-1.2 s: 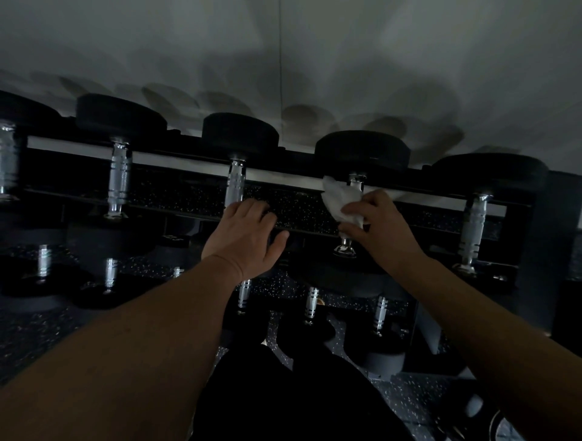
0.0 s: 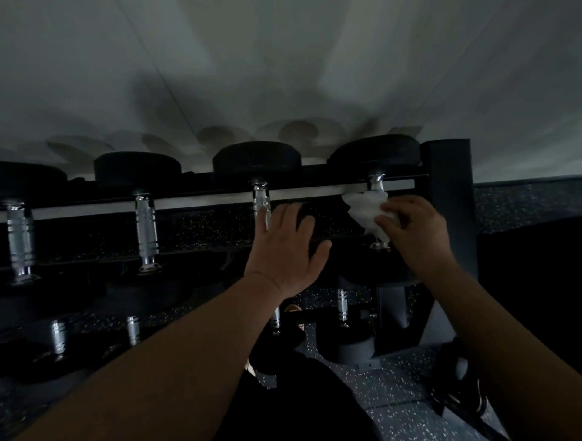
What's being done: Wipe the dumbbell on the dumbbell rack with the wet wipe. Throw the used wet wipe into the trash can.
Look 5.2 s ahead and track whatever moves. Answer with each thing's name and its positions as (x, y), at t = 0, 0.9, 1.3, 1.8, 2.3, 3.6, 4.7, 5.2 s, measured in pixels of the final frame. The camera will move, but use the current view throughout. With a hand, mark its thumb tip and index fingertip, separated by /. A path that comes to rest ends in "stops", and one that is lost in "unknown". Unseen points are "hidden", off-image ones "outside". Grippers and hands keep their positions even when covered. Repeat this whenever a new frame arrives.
white wet wipe: (367, 212) (365, 211) (365, 198) (367, 212) (363, 233) outside outside outside
left hand: (326, 239)/(306, 221) (326, 240)/(308, 227) (326, 240)/(308, 228) (327, 240)/(307, 228) (325, 238)/(306, 225) outside outside outside
right hand: (380, 219)/(384, 207) (378, 213)/(381, 209) (373, 198)/(379, 187) (376, 216)/(384, 195) (373, 236)/(372, 218) outside outside outside

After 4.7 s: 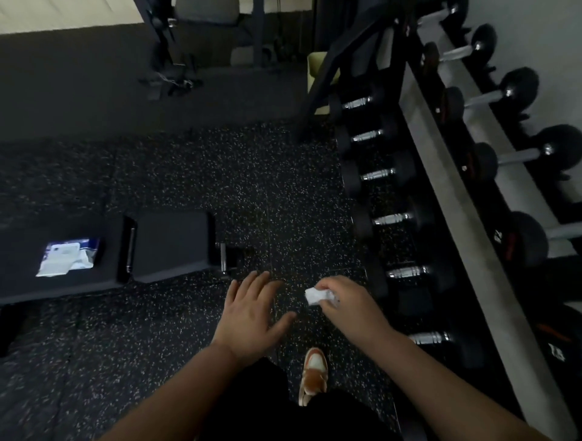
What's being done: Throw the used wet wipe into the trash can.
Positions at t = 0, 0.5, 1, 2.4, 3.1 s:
white wet wipe: (319, 296) (286, 187) (279, 95) outside outside
left hand: (293, 311)/(281, 280) (258, 188)/(254, 179) (259, 92)/(255, 93) outside outside
right hand: (322, 301)/(314, 286) (291, 191)/(287, 185) (283, 98)/(280, 91) outside outside

